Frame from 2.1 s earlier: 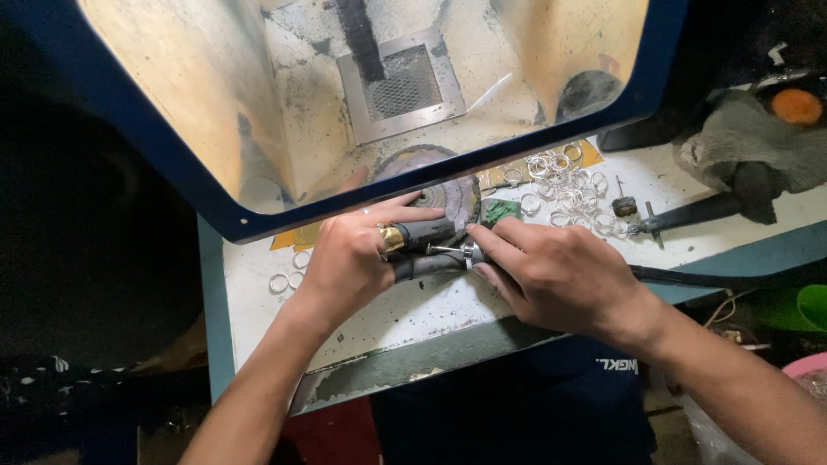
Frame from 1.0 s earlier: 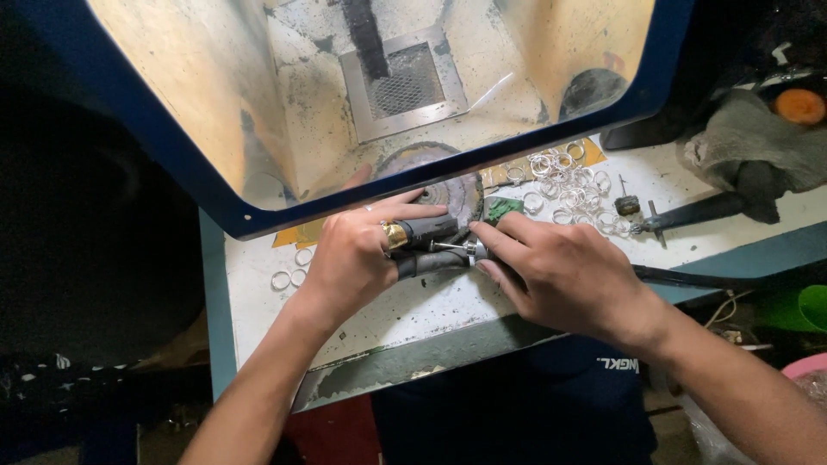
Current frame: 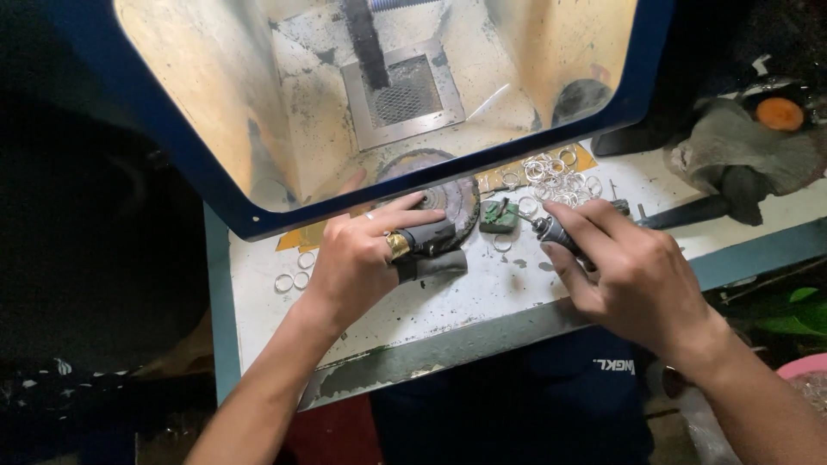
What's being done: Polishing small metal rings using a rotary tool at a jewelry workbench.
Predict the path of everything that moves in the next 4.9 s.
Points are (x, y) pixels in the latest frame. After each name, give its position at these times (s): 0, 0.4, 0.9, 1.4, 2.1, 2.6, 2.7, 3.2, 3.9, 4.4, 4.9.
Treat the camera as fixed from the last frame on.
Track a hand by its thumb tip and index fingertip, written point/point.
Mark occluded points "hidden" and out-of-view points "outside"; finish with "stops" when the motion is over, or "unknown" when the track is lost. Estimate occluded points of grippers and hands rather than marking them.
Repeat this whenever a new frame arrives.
rotary tool handpiece: (558, 234) (558, 239) (525, 246) (503, 249) (443, 237) (452, 239) (474, 246) (554, 239) (538, 235) (529, 251) (485, 259)
small silver ring: (406, 256) (384, 263) (355, 271) (352, 269) hidden hidden hidden hidden hidden hidden hidden
small silver ring: (503, 242) (503, 242) hidden hidden hidden (433, 243) (435, 244) hidden hidden (436, 248) (433, 252)
left hand: (412, 243)/(404, 266) (423, 247)/(434, 238) (377, 296)/(354, 274) (342, 320)/(315, 282) (407, 286)/(408, 260) (430, 261)/(417, 259) (418, 260)/(418, 262) (402, 264)/(418, 262) (394, 262)/(418, 252) (383, 256)/(416, 249) (383, 254)/(415, 248)
right hand: (550, 248)/(546, 202) (546, 257)/(544, 198) (516, 262)/(508, 194) (505, 260)/(489, 198) (440, 251)/(438, 186) (439, 249)/(452, 190) (453, 260)/(469, 193) (529, 243)/(549, 220) (516, 238)/(532, 212) (514, 260)/(519, 229) (482, 272)/(482, 242)

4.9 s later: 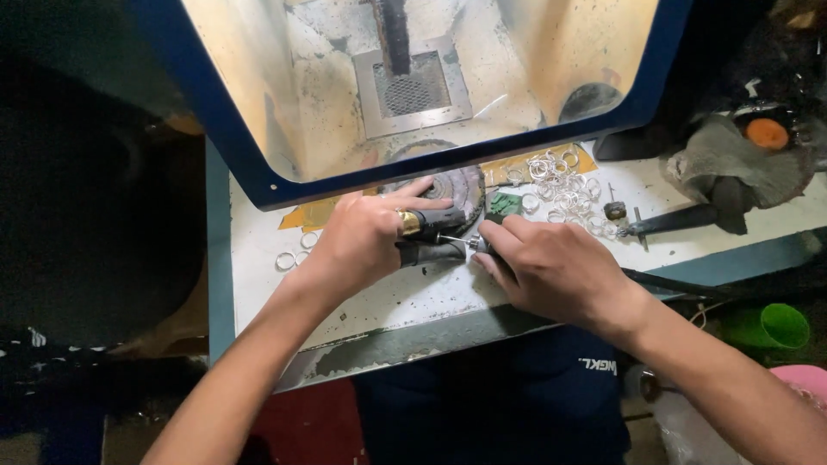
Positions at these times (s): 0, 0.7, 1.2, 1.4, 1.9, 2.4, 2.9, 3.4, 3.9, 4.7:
rotary tool handpiece: (490, 248) (489, 247) (489, 247) (489, 247) (488, 246) (489, 245) (488, 246) (488, 246) (491, 246) (521, 248)
left hand: (389, 237)/(421, 233) (386, 235)/(406, 248) (393, 237)/(419, 246) (400, 236)/(422, 249) (417, 237)/(424, 247) (436, 243)/(444, 234) (435, 243)/(441, 235) (434, 240)/(438, 238) (430, 240)/(421, 245) (431, 241)/(444, 233)
right hand: (487, 260)/(487, 232) (484, 259)/(487, 236) (483, 258)/(491, 238) (483, 258)/(486, 233) (484, 256)/(483, 227) (483, 256)/(485, 229) (481, 256)/(494, 242) (481, 257)/(494, 242) (483, 258)/(494, 239) (510, 266)/(506, 221)

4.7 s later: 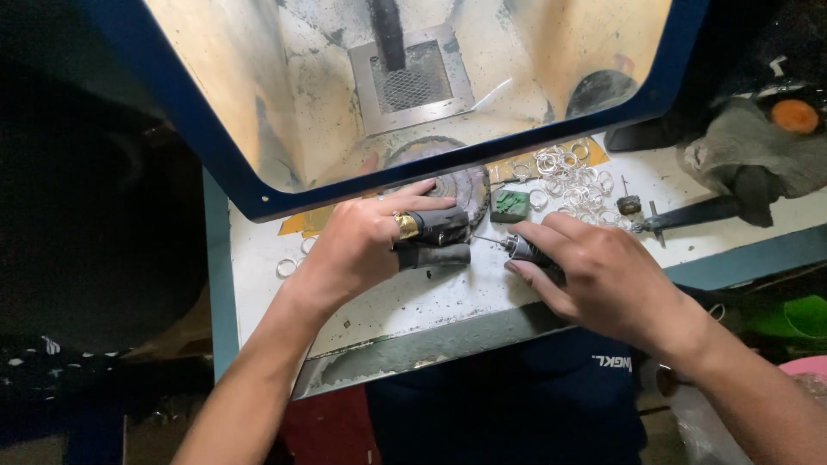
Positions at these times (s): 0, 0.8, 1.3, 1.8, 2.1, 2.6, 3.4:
rotary tool handpiece: (527, 251) (517, 246) (512, 246) (494, 247) stops
left hand: (432, 246)/(445, 238) (447, 262)/(450, 223) (442, 246)/(436, 238) (434, 235)/(406, 254) (423, 229)/(403, 254) (406, 229)/(386, 260) (419, 231)/(416, 248)
right hand: (516, 270)/(510, 222) (503, 262)/(503, 222) (498, 263)/(501, 225) (479, 262)/(499, 238) (481, 264)/(501, 240) (486, 267)/(494, 235) (489, 259)/(489, 225)

